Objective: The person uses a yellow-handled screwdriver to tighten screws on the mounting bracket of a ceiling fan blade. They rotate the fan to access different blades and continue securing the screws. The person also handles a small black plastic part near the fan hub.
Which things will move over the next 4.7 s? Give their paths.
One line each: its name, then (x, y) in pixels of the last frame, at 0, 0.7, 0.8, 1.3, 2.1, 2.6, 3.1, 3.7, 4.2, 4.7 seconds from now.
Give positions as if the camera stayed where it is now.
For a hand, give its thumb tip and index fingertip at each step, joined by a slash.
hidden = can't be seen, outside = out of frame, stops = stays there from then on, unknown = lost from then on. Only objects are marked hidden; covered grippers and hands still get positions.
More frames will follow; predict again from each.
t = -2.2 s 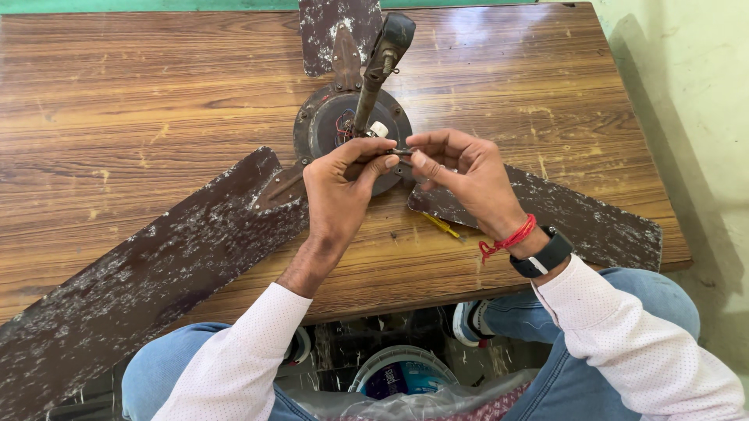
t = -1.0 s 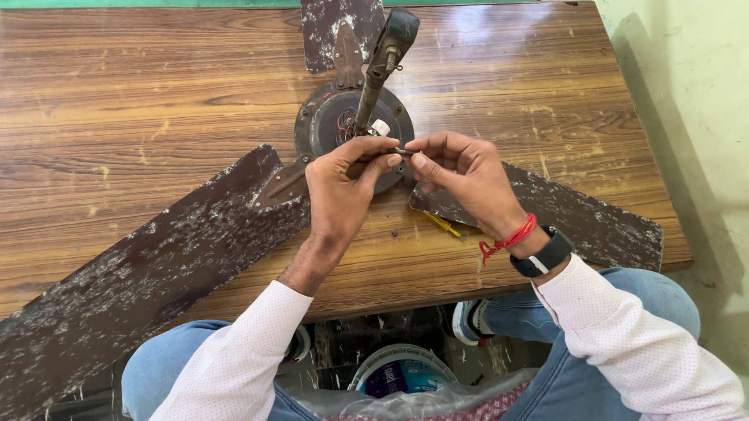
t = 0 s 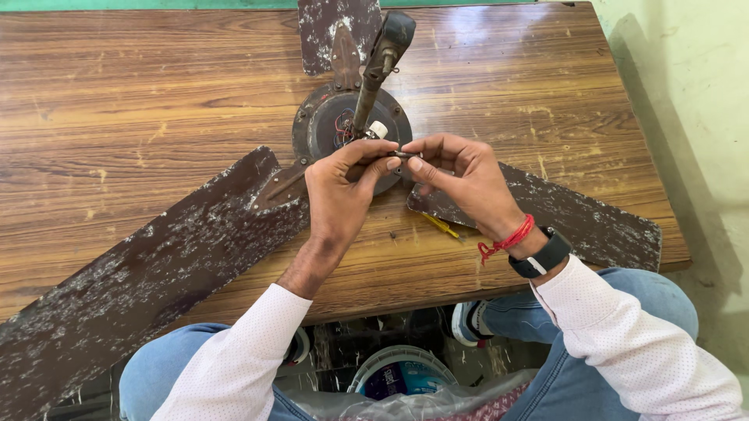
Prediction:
dark metal bolt: (405, 154) (405, 157) (405, 158) (407, 157) (404, 157) (411, 152) (413, 151) (438, 107) (421, 48) hidden
small dark nut: (396, 153) (399, 154) (399, 156) (400, 156) (394, 155) (394, 204) (394, 236) stops
fan downrod with black rubber shackle: (382, 63) (382, 63) (382, 63) (382, 63) (382, 63) (382, 63) (382, 63) (382, 63) (373, 78) (371, 79)
left hand: (393, 162)/(394, 145) (396, 164)/(397, 148) (397, 164)/(398, 148) (398, 164)/(399, 148) (394, 164)/(394, 149) (372, 220)/(377, 220) (374, 224)/(378, 221) (380, 119)/(349, 82) (384, 91)/(359, 46) (385, 91)/(358, 50)
right hand: (417, 164)/(405, 150) (419, 164)/(407, 154) (420, 164)/(408, 156) (423, 162)/(409, 158) (419, 163)/(411, 155) (425, 158)/(420, 152) (427, 159)/(423, 151) (447, 115)/(457, 95) (435, 55)/(437, 33) (407, 40)/(402, 17)

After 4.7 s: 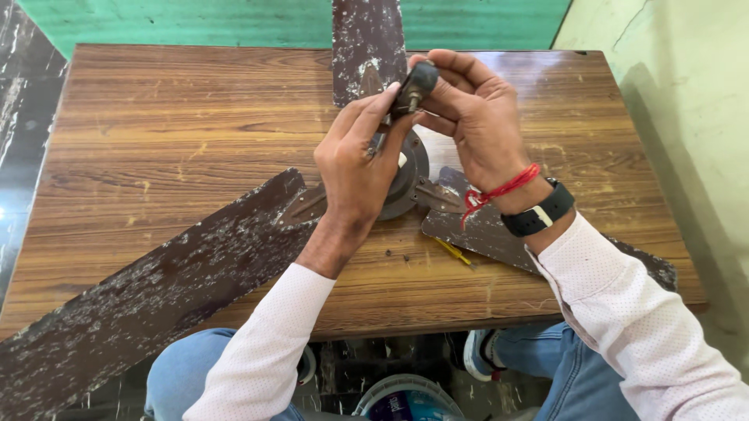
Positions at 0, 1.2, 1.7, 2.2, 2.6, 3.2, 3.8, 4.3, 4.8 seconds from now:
fan downrod with black rubber shackle: (403, 105) (405, 89) (405, 90) (403, 80) (406, 84) stops

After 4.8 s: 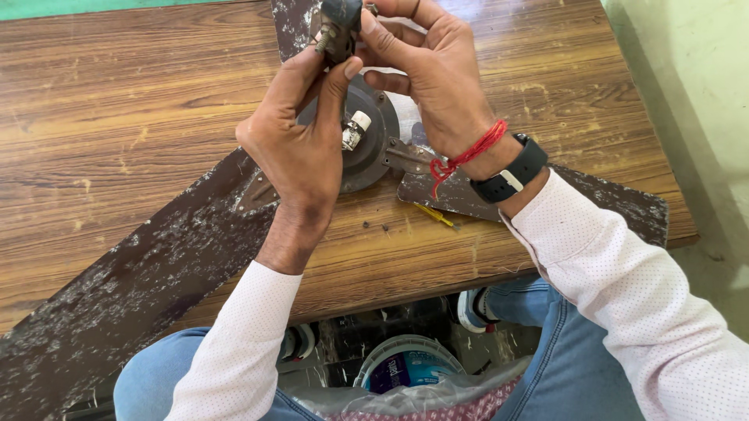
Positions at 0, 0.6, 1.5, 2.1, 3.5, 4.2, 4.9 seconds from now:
dark metal bolt: (370, 8) (372, 6) (367, 14) (365, 19) (328, 81) (324, 74) hidden
fan downrod with black rubber shackle: (338, 43) (339, 43) (338, 54) (334, 60) (312, 78) (310, 86) (327, 67)
left hand: (349, 63)/(334, 41) (350, 64)/(336, 41) (330, 57)/(329, 30) (324, 51)/(315, 24) (316, 46)/(319, 40) (311, 50)/(321, 43) (327, 48)/(318, 9)
right hand: (371, 22)/(366, 11) (371, 19)/(365, 8) (364, 28)/(355, 13) (366, 39)/(370, 16) (321, 127)/(327, 102) (325, 113)/(343, 109) (328, 90)/(341, 36)

